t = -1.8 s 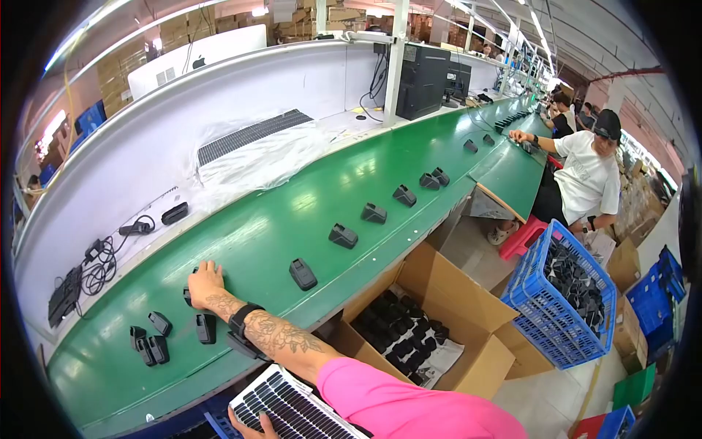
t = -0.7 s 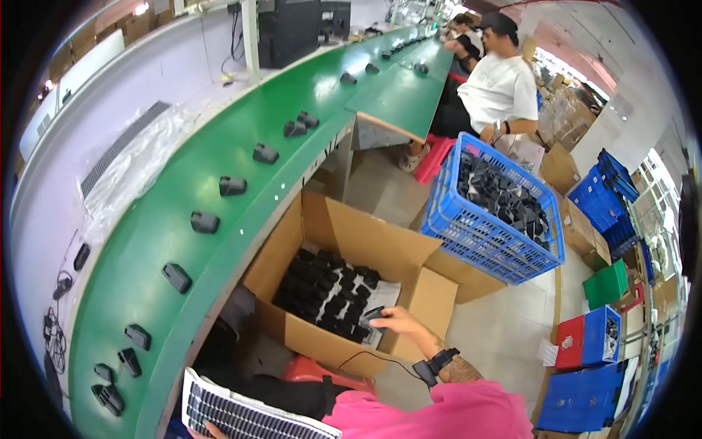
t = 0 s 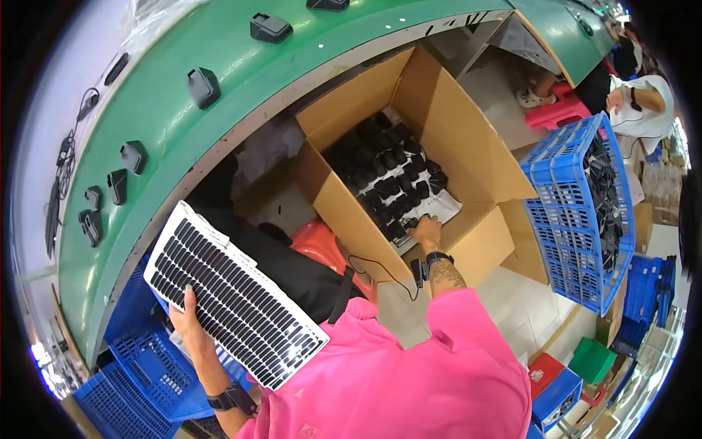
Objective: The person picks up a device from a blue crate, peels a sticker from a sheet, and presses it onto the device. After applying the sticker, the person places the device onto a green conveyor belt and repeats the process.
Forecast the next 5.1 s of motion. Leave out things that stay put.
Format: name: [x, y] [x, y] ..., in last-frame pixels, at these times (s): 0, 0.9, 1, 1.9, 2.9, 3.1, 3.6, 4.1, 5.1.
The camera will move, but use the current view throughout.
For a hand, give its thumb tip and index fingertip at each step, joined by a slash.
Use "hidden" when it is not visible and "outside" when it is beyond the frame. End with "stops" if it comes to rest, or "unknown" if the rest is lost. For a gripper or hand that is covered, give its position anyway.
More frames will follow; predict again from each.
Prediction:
stack of black sticker sheets: [234, 294] [228, 315] [227, 319] [212, 299] [236, 261] [234, 258] [223, 295] [211, 313] [231, 279]
pair of black wedge-shaped devices: [92, 228] [92, 228] [92, 228] [92, 228] [98, 216] [100, 231] [431, 214] [439, 214] hidden
left hand: [188, 289]/[181, 279] [192, 317]/[179, 311] [192, 314]/[179, 308] [118, 251]/[105, 260] [204, 321]/[187, 318] [213, 306]/[195, 297] [200, 299]/[189, 292] [191, 313]/[183, 309] [218, 292]/[195, 288]
right hand: [409, 231]/[425, 224] [406, 233]/[418, 220] [408, 235]/[419, 221] [205, 251]/[191, 213] [101, 229]/[101, 216] [106, 247]/[107, 234] [424, 230]/[435, 212] [435, 222]/[441, 216] [332, 187]/[335, 187]

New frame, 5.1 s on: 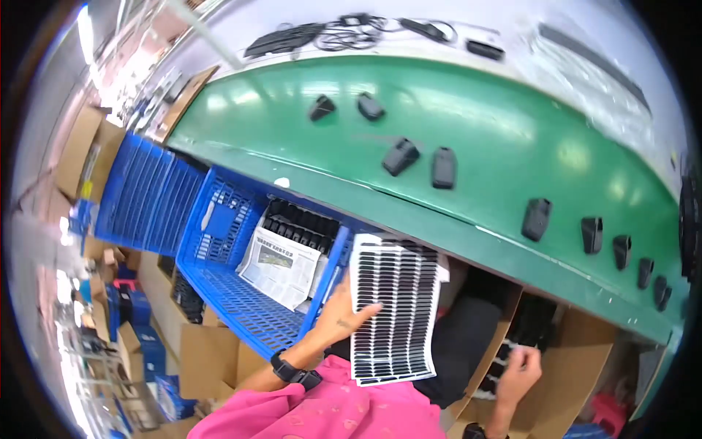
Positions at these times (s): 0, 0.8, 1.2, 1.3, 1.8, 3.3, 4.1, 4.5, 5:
stack of black sticker sheets: [395, 311] [400, 268] [393, 252] [391, 254] [398, 324] [355, 277] [339, 275] [330, 271] [396, 301]
black wedge-shaped device: [321, 108] [321, 108] [342, 116] [339, 117] [312, 154] [480, 390] [456, 387] hidden hidden
black wedge-shaped device: [371, 106] hidden hidden hidden [337, 138] [492, 396] [469, 390] [505, 392] hidden
left hand: [376, 307]/[356, 274] [390, 294]/[365, 265] [403, 296]/[382, 260] [402, 294]/[380, 257] [395, 310]/[371, 274] [340, 266]/[326, 247] [331, 259]/[318, 245] [321, 253]/[319, 245] [378, 297]/[360, 269]
right hand: [516, 350]/[516, 351] [304, 107]/[337, 99] [350, 116]/[359, 106] [349, 121]/[359, 106] [322, 159]/[331, 141] [472, 392]/[483, 392] [451, 389]/[457, 390] [495, 393]/[502, 393] [528, 339]/[531, 334]

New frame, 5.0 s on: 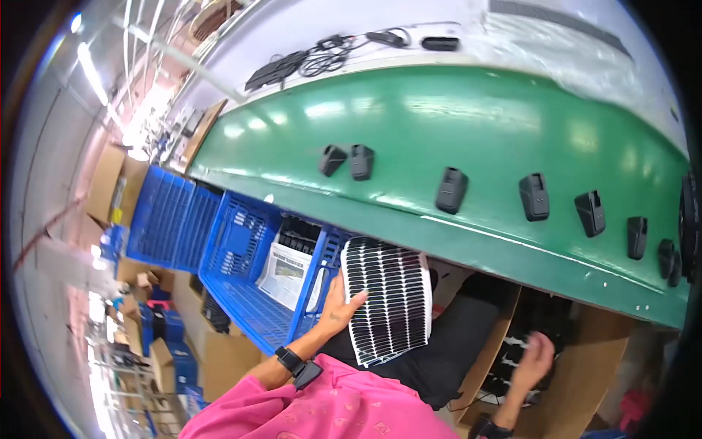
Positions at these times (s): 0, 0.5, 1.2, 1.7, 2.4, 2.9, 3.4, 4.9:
stack of black sticker sheets: [387, 300] [395, 298] [411, 302] [361, 297] [352, 308] [395, 358] [402, 330] [353, 305]
black wedge-shaped device: [331, 160] [331, 160] [456, 351] [489, 406] hidden hidden hidden hidden
left hand: [366, 295]/[352, 270] [345, 188]/[324, 163] [411, 345]/[427, 314] [345, 275]/[328, 246] [331, 307]/[326, 284] [352, 338]/[355, 306] [346, 282]/[350, 267] [335, 261]/[347, 228]
right hand: [533, 343]/[537, 337] [413, 304]/[422, 299] [476, 354]/[493, 352] [492, 402]/[493, 411] [398, 326]/[400, 325] [426, 386]/[438, 369] [429, 355]/[457, 331] [443, 305]/[453, 284]

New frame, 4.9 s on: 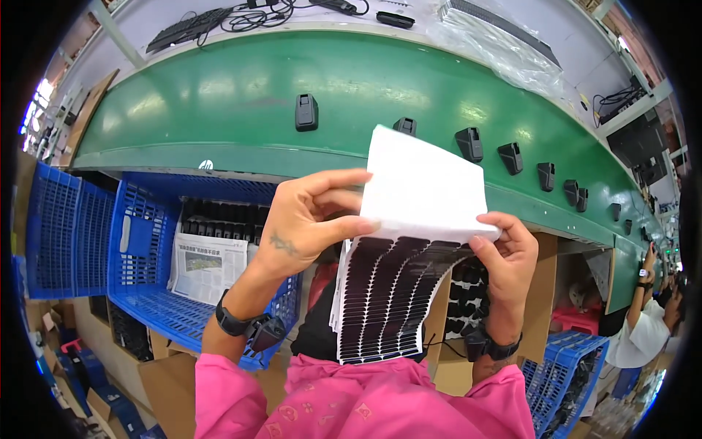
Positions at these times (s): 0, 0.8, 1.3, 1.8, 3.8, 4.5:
stack of black sticker sheets: [400, 263] [392, 267] [389, 264] [391, 255] [369, 283] [359, 256]
black device with silver base: [306, 112] [306, 112] [306, 112] [306, 112] [286, 102] [376, 256]
left hand: [369, 219]/[371, 181] [363, 249]/[339, 209] [367, 232]/[350, 206] [359, 221]/[337, 178] [306, 110]/[282, 84] [381, 256]/[384, 225]
right hand: [477, 239]/[482, 220] [452, 232]/[459, 206] [453, 238]/[443, 226] [443, 252]/[443, 235] [406, 254]/[423, 245] [420, 243]/[429, 225]

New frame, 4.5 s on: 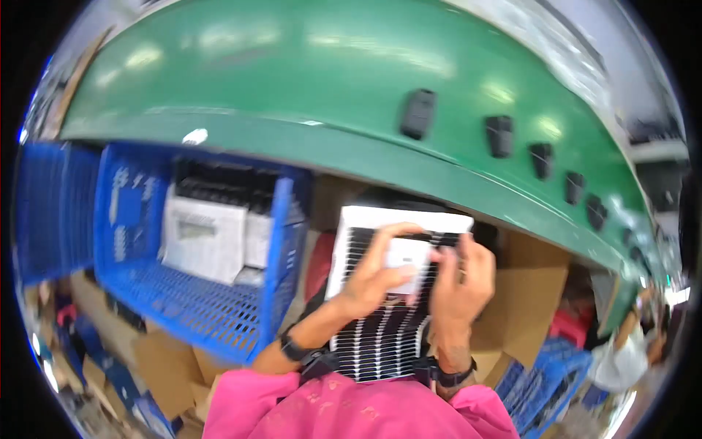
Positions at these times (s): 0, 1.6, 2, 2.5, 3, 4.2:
black device with silver base: [406, 264] [432, 293] [431, 293] [414, 287] [373, 292] [378, 273]
black oblong sticker: hidden [436, 290] [435, 289] [416, 273] hidden hidden
left hand: [414, 271]/[420, 228] [433, 305]/[440, 269] [434, 304]/[439, 274] [418, 288]/[421, 256] [379, 308]/[385, 266] [394, 290]/[387, 249]
right hand: [455, 253]/[469, 236] [455, 291]/[460, 289] [454, 290]/[459, 288] [458, 289]/[460, 293] [431, 284]/[442, 261] [444, 293]/[459, 279]

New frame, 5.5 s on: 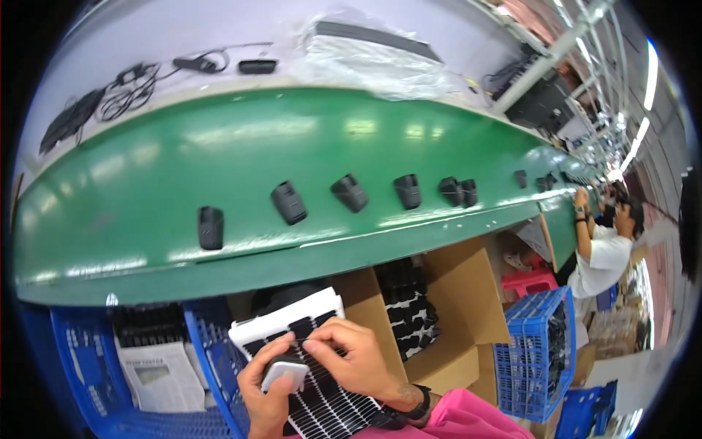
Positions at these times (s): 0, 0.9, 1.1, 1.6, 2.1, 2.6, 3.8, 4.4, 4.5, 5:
stack of black sticker sheets: [318, 373] [318, 373] [318, 373] [318, 373] [318, 373] [318, 373] [318, 373] [380, 336] [384, 337] [370, 349]
black device with silver base: [285, 374] [275, 359] [317, 363] [315, 367] [318, 366] [317, 367] [295, 365] [209, 356] [214, 353] [210, 348]
black oblong sticker: hidden hidden [322, 355] [320, 363] [319, 362] [317, 363] [295, 358] hidden hidden hidden
left hand: [294, 377]/[288, 347] [285, 370]/[277, 341] [325, 369]/[311, 340] [327, 371]/[310, 344] [329, 371]/[310, 343] [329, 371]/[309, 345] [306, 361]/[302, 352] [217, 360]/[205, 358] [222, 358]/[212, 355] [219, 352]/[209, 348]
right hand: [313, 345]/[314, 340] [304, 357]/[300, 352] [336, 348]/[338, 348] [332, 360]/[336, 357] [332, 360]/[336, 357] [326, 359]/[331, 355] [310, 350]/[312, 350] [433, 247]/[426, 256] [434, 254]/[428, 262] [406, 283]/[405, 290]

